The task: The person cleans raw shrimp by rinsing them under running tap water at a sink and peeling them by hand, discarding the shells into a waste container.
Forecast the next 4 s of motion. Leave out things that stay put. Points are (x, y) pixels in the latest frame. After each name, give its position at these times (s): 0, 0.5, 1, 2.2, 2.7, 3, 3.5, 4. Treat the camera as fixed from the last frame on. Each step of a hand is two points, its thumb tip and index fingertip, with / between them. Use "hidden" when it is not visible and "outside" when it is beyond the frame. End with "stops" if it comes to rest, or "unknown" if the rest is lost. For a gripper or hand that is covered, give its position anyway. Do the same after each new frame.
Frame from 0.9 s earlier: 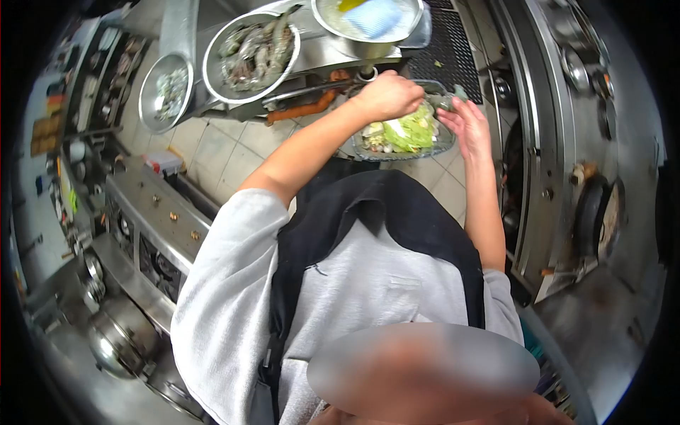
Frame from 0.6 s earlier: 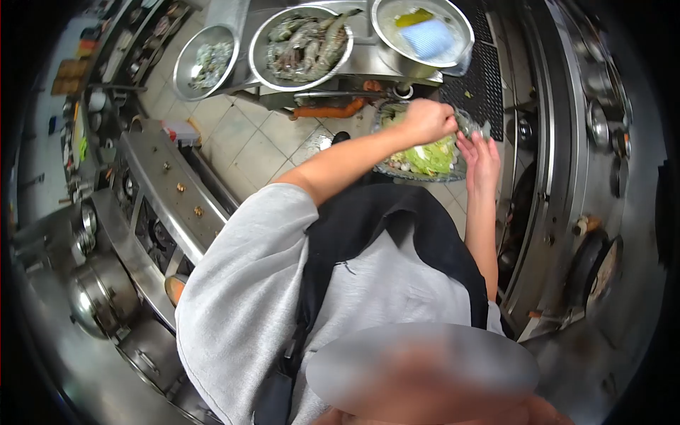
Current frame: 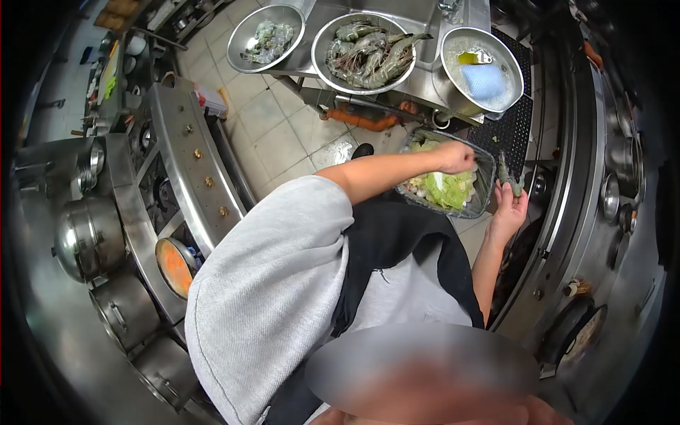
raw gray shrimp: (508, 177) (486, 167) (482, 158) (458, 150) (485, 148) (488, 163) (487, 172) (476, 163)
left hand: (473, 165)/(467, 166) (478, 178)/(471, 169) (474, 168)/(467, 166) (443, 140)/(441, 138) (478, 152)/(477, 142) (474, 160)/(470, 150) (473, 175)/(483, 166) (462, 168)/(470, 160)
right hand: (507, 184)/(510, 182) (487, 172)/(482, 169) (479, 159)/(476, 167) (477, 146)/(470, 141) (490, 156)/(486, 150) (500, 170)/(498, 165) (479, 170)/(473, 174) (469, 170)/(465, 173)

